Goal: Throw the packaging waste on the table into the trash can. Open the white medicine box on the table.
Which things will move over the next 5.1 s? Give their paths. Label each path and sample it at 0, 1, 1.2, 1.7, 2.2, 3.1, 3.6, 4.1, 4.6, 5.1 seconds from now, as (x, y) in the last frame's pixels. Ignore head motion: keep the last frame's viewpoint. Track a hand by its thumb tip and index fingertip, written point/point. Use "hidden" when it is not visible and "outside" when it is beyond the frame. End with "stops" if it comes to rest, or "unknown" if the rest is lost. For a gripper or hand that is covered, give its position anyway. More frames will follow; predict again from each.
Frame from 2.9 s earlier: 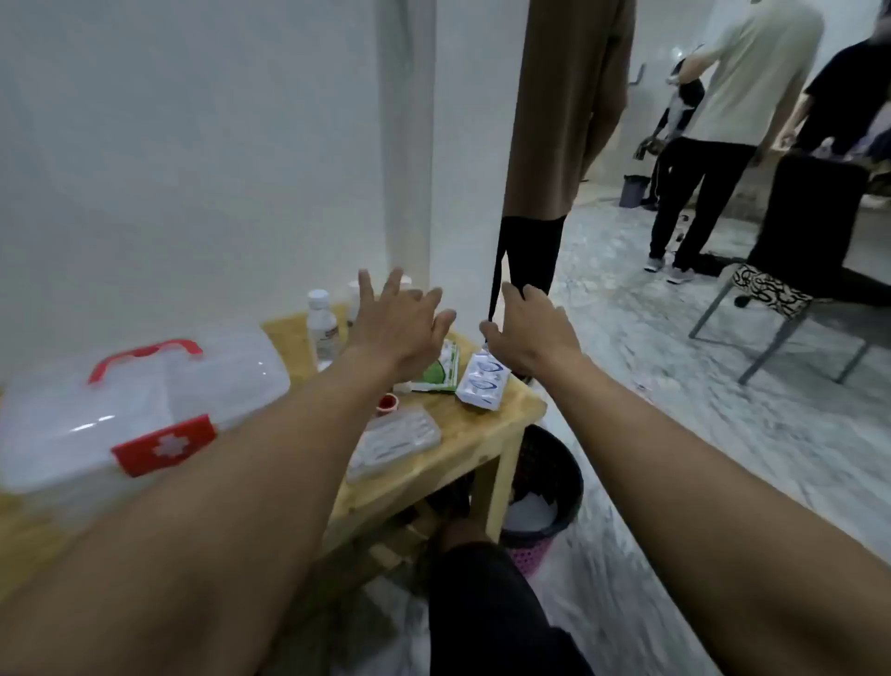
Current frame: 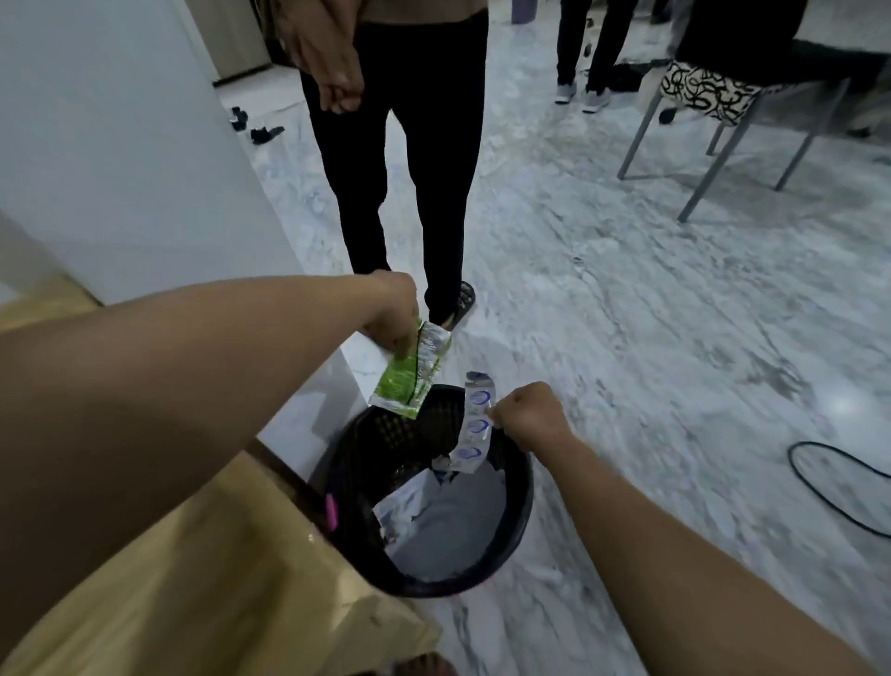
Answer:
green and white sachet: (411, 369) (434, 472) (434, 472) (434, 472) (434, 472) hidden hidden hidden hidden hidden
silver blister pack: (475, 422) (484, 503) (484, 503) (484, 503) hidden hidden hidden hidden hidden hidden
left hand: (403, 351)/(394, 342) (419, 388)/(414, 364) (416, 336)/(397, 316) outside unknown
right hand: (503, 418)/(518, 410) (485, 419)/(493, 426) (471, 358)/(484, 368) (198, 237)/(269, 207) unknown

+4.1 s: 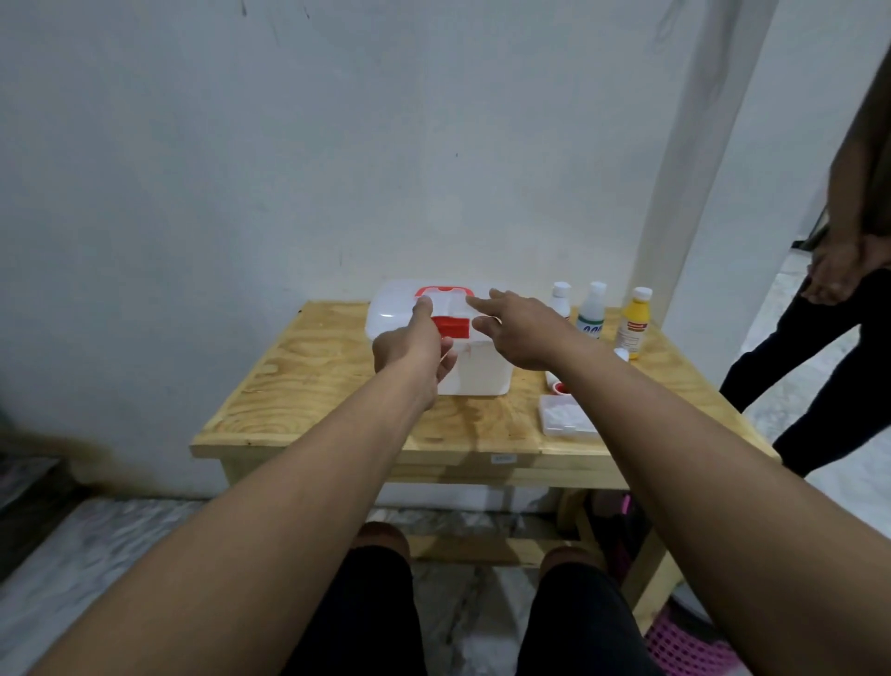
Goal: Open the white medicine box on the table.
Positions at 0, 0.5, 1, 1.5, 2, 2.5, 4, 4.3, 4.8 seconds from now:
clear medicine box lid with red handle and latch: (441, 307) (441, 303) (439, 305) (443, 283) (444, 264) (444, 253) (442, 305) stops
left hand: (426, 300)/(437, 331) (390, 295)/(369, 288) (430, 367)/(376, 312) (364, 315)/(374, 321) (384, 274)/(382, 267) (378, 232)/(382, 259) (381, 294)/(380, 316) (394, 296)/(379, 298) (393, 298)/(377, 296)
right hand: (477, 315)/(470, 290) (460, 312)/(469, 295) (460, 306)/(469, 294) (458, 269)/(463, 279) (458, 231)/(484, 262) (518, 224)/(507, 247) (503, 310)/(503, 304) (486, 310)/(502, 296) (494, 312)/(502, 296)

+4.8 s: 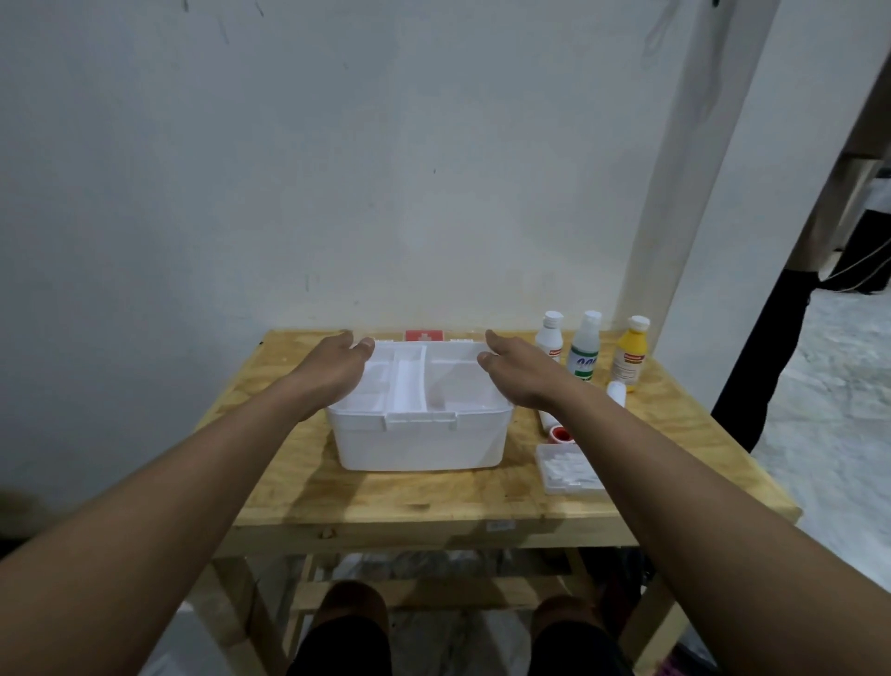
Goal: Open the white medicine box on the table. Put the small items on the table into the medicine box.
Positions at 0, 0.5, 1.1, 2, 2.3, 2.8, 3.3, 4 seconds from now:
small clear plastic case: (576, 470) (576, 470) (576, 470) (582, 466) (582, 399) (506, 356) (474, 385) hidden
left hand: (367, 336)/(349, 331) (420, 341)/(391, 321) (461, 386)/(426, 359) (459, 385)/(429, 359) (426, 364)/(404, 340) (389, 341)/(381, 319) (390, 352)/(370, 325) (389, 354)/(375, 328)
right hand: (483, 351)/(489, 329) (502, 347)/(510, 330) (598, 475)/(567, 439) (578, 487)/(581, 442) (577, 416)/(572, 363) (466, 355)/(505, 333) (436, 371)/(484, 353) (433, 411)/(452, 399)

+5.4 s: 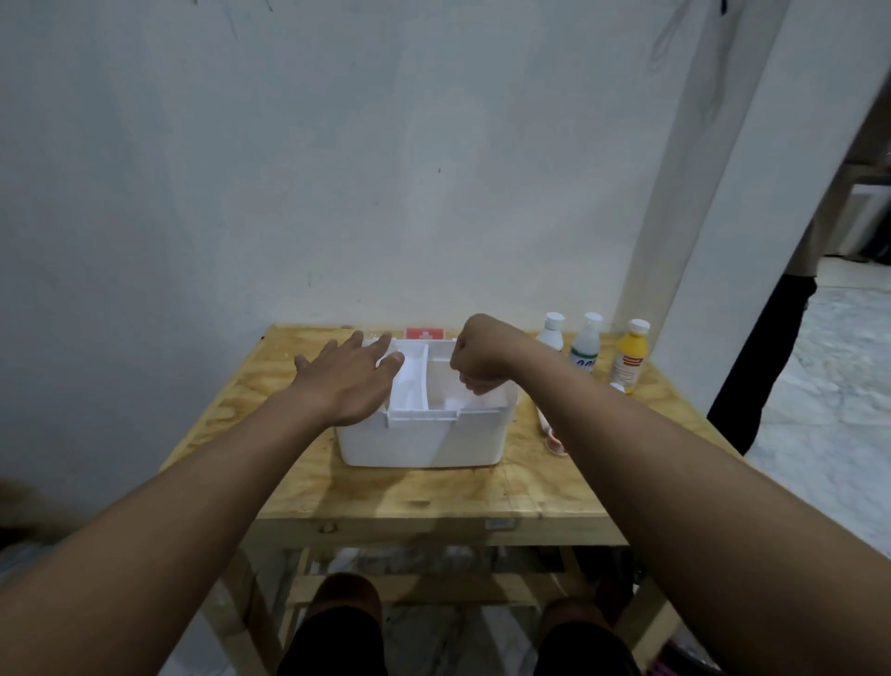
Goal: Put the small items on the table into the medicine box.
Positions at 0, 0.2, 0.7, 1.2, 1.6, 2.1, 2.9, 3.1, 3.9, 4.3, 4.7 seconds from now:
red and white tape roll: (555, 442) (555, 442) (555, 442) (567, 447) (576, 450) (588, 455) (447, 356) (392, 355) (353, 386) (355, 398) (354, 399)
red and white tape roll: (591, 438) (591, 438) (591, 438) (591, 438) (601, 447) (619, 441) (517, 357) (466, 353) (383, 370) (377, 384) (376, 390)
left hand: (396, 350)/(386, 330) (422, 336)/(406, 315) (581, 392)/(566, 361) (594, 467)/(586, 433) (577, 462)/(563, 438) (595, 452)/(581, 445) (454, 356)/(436, 335) (395, 357)/(381, 366) (360, 390)/(344, 384) (353, 399)/(331, 384) (349, 395)/(328, 378)
right hand: (469, 363)/(463, 369) (490, 346)/(480, 347) (610, 386)/(585, 366) (621, 434)/(596, 409) (598, 447)/(604, 444) (617, 445)/(624, 442) (508, 366)/(523, 345) (457, 363)/(469, 357) (375, 378)/(382, 364) (378, 393)/(376, 378) (378, 388)/(382, 385)

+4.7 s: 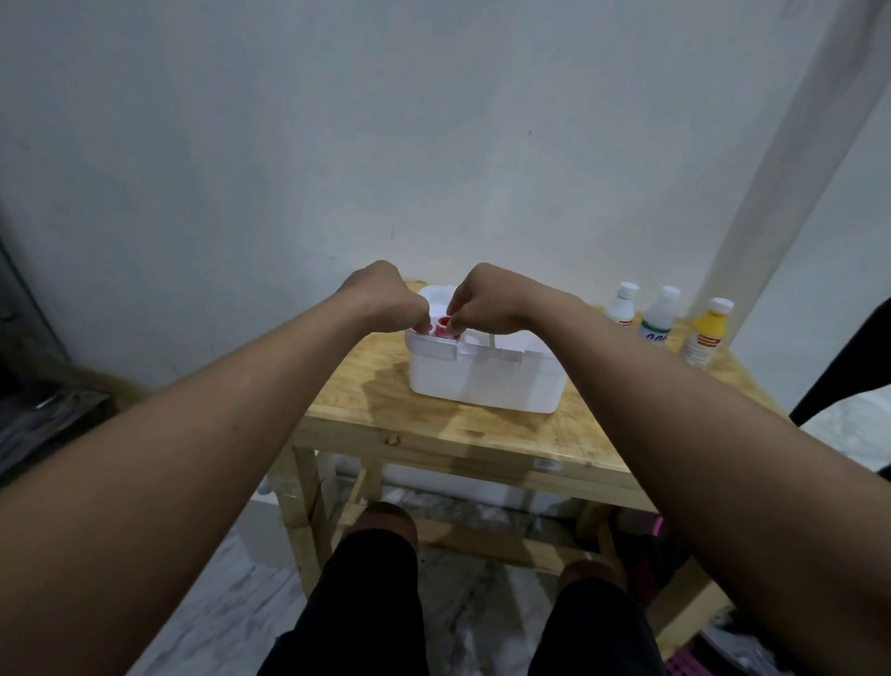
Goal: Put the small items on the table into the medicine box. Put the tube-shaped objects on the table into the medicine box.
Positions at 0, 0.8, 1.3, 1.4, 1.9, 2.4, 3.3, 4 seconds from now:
short white bandage roll: (655, 376) (655, 376) hidden hidden hidden hidden hidden (448, 285)
white wrapped bandage roll: (686, 386) (686, 386) (686, 386) (686, 386) (686, 386) (721, 401) (729, 344) (526, 299)
left hand: (424, 326)/(406, 311) (614, 291)/(596, 296) (681, 351)/(669, 356) (681, 352)/(667, 356) (662, 359)/(663, 366) (666, 370)/(660, 357) (668, 306)/(657, 299) (459, 277)/(441, 264)
right hand: (450, 323)/(453, 324) (658, 317)/(643, 284) (723, 370)/(704, 345) (722, 375)/(703, 349) (711, 382)/(673, 373) (704, 394)/(701, 386) (721, 341)/(725, 325) (521, 297)/(526, 298)

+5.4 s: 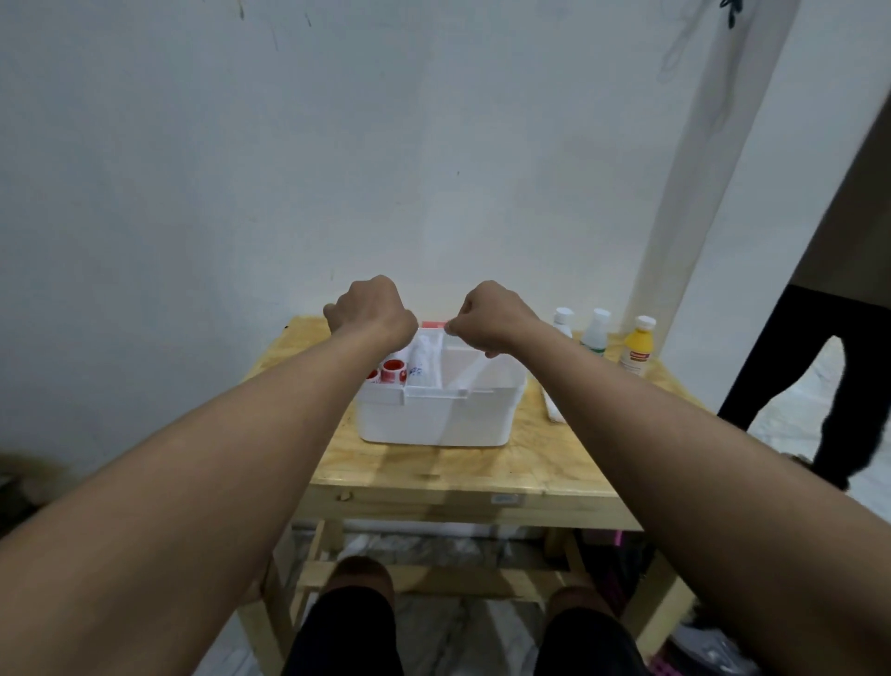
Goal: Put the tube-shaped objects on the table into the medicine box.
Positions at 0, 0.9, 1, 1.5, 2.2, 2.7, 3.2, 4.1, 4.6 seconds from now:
long white bandage roll: (553, 406) (553, 406) (553, 406) (556, 412) (582, 387) (546, 297) (469, 300) (476, 359) (472, 374)
long white bandage roll with blue print: (582, 398) (582, 398) (582, 398) (586, 400) (631, 400) (594, 324) (509, 322) (503, 366) (497, 374)
left hand: (392, 313)/(387, 320) (583, 370)/(560, 374) (577, 375)/(563, 376) (566, 391)/(563, 382) (597, 366)/(579, 375) (550, 307)/(537, 309) (481, 295)/(464, 302) (482, 361)/(485, 337) (473, 379)/(476, 354)
right hand: (457, 324)/(469, 332) (605, 384)/(608, 369) (605, 385)/(605, 375) (603, 392)/(579, 388) (634, 395)/(627, 400) (603, 343)/(599, 290) (513, 309)/(512, 282) (508, 371)/(501, 350) (504, 376)/(493, 366)

